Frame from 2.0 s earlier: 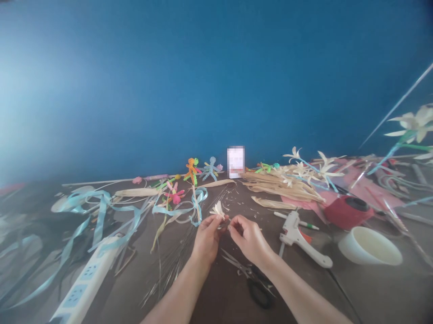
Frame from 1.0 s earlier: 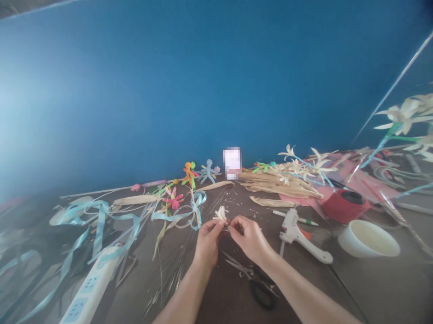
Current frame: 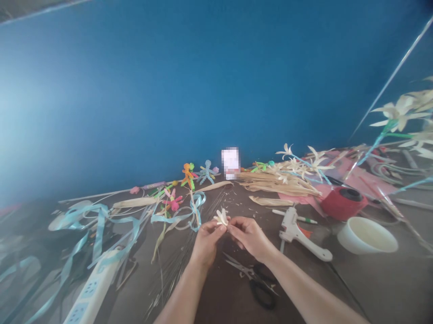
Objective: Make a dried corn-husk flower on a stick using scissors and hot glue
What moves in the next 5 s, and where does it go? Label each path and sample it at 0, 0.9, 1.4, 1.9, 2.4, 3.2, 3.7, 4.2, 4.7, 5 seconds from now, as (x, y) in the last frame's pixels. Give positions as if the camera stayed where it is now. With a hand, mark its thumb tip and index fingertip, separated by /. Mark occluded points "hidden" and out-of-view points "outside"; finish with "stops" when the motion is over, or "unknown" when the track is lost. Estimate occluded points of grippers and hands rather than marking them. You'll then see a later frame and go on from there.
small corn-husk flower on a stick: (222, 220) (223, 223) (226, 223) (227, 225) (234, 229) (234, 230) (233, 228) (235, 228) (230, 224) (234, 229)
left hand: (226, 227)/(227, 226) (226, 228)/(229, 230) (228, 229)/(231, 229) (229, 230)/(231, 229) (233, 234)/(236, 234) (234, 235)/(236, 235) (233, 234)/(235, 234) (234, 234)/(235, 234) (231, 230)/(231, 230) (234, 234)/(236, 234)
right hand: (229, 225)/(230, 235) (230, 228)/(227, 228) (233, 226)/(233, 229) (237, 223)/(236, 230) (237, 222)/(239, 231) (235, 224)/(237, 230) (236, 227)/(237, 231) (238, 224)/(237, 224) (240, 217)/(239, 221) (236, 224)/(237, 228)

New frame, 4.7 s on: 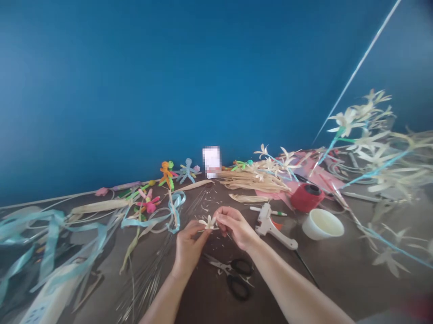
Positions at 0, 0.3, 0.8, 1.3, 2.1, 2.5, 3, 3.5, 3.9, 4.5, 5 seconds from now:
white hot glue gun: (270, 226) (270, 226) (270, 226) (270, 226) (270, 226) (269, 227) (261, 251) (240, 247) (237, 249) (236, 251) (236, 252)
right hand: (218, 216)/(217, 221) (214, 224)/(216, 228) (217, 217)/(218, 224) (213, 225)/(216, 232) (252, 219)/(249, 215) (275, 236)/(277, 225) (266, 267)/(252, 253) (250, 259)/(236, 256) (248, 259)/(233, 259) (247, 262)/(235, 260) (247, 263)/(238, 270)

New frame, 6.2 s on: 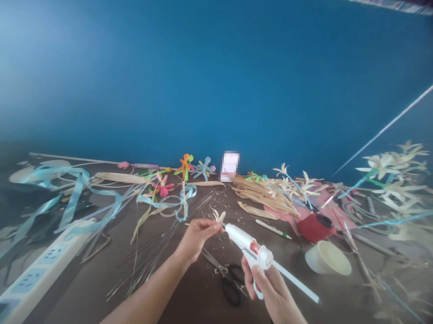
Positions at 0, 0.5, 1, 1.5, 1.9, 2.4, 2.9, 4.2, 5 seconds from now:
small corn-husk flower on a stick: (219, 219) (219, 219) (218, 219) (217, 218) (217, 221) (219, 229) (229, 224) (220, 224) (218, 222)
white hot glue gun: (251, 250) (249, 250) (260, 254) (276, 249) (281, 244) stops
left hand: (219, 227)/(221, 227) (219, 226)/(220, 226) (219, 226)/(220, 226) (218, 226)/(216, 225) (220, 228)/(217, 228) (222, 231)/(224, 232) (221, 231)/(220, 214) (219, 229)/(210, 203) (220, 228)/(222, 229)
right hand: (255, 265)/(244, 270) (253, 266)/(241, 267) (261, 270)/(248, 267) (282, 261)/(283, 249) (258, 255)/(257, 236) (224, 233)/(216, 236) (231, 229)/(227, 232) (224, 232)/(219, 233) (224, 231)/(219, 229)

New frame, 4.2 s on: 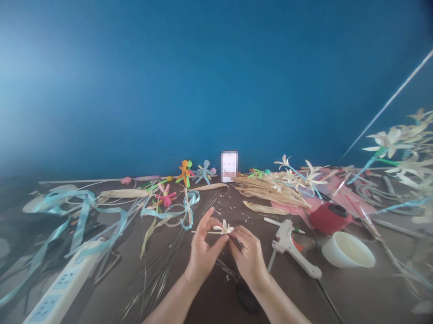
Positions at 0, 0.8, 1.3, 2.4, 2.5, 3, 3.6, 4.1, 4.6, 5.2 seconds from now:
small corn-husk flower on a stick: (224, 229) (222, 227) (220, 223) (214, 222) (215, 222) (216, 223) (217, 224) (216, 225) (218, 226) (222, 227)
left hand: (224, 235)/(211, 209) (225, 234)/(227, 235) (225, 232)/(226, 230) (218, 226)/(221, 229) (219, 227)/(222, 231) (222, 230)/(226, 228) (225, 231)/(228, 231) (225, 231)/(228, 230) (227, 233)/(231, 234) (229, 238)/(232, 231)

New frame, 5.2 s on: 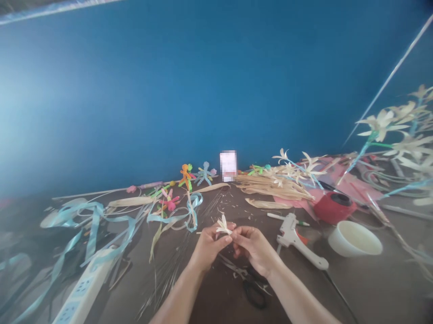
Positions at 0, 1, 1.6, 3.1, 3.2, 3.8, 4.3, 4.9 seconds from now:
small corn-husk flower on a stick: (223, 227) (226, 226) (230, 231) (245, 213) (245, 214) (240, 216) (243, 214) (244, 214)
husk flower sprig with light blue ribbon: (166, 220) (166, 220) (166, 220) (166, 220) (166, 220) (156, 218) (146, 199) (205, 204)
left hand: (231, 237)/(234, 229) (230, 233)/(232, 235) (230, 238)/(229, 240) (212, 212)/(210, 197) (189, 206)/(191, 196) (152, 216)/(151, 221) (145, 200)/(148, 200) (204, 204)/(210, 205)
right hand: (233, 234)/(235, 241) (234, 233)/(234, 242) (234, 238)/(234, 243) (249, 222)/(250, 226) (249, 221)/(250, 226) (245, 224)/(246, 229) (249, 222)/(250, 227) (249, 221)/(250, 225)

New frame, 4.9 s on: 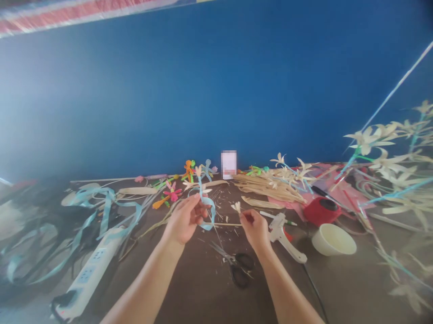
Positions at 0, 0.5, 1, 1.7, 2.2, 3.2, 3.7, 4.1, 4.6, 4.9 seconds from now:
small corn-husk flower on a stick: (237, 209) (233, 208) (223, 207) (236, 201) (237, 204) (234, 221) (234, 217) (223, 220) hidden hidden
husk flower sprig with light blue ribbon: (202, 196) (201, 209) (215, 206) (223, 209) (206, 205) (188, 203) (196, 202) (207, 204) stops
left hand: (202, 197)/(207, 198) (206, 214)/(209, 215) (213, 212)/(217, 213) (222, 213)/(226, 212) (205, 207)/(208, 203) (188, 209)/(187, 206) (197, 208)/(195, 206) (205, 210)/(207, 208) (209, 212)/(210, 211) (210, 209)/(210, 208)
right hand: (241, 215)/(242, 219) (237, 215)/(238, 220) (227, 214)/(229, 217) (238, 206)/(239, 211) (240, 209)/(242, 214) (241, 228)/(242, 231) (238, 223)/(240, 225) (228, 213)/(225, 213) (214, 214)/(215, 217) (214, 212)/(214, 212)

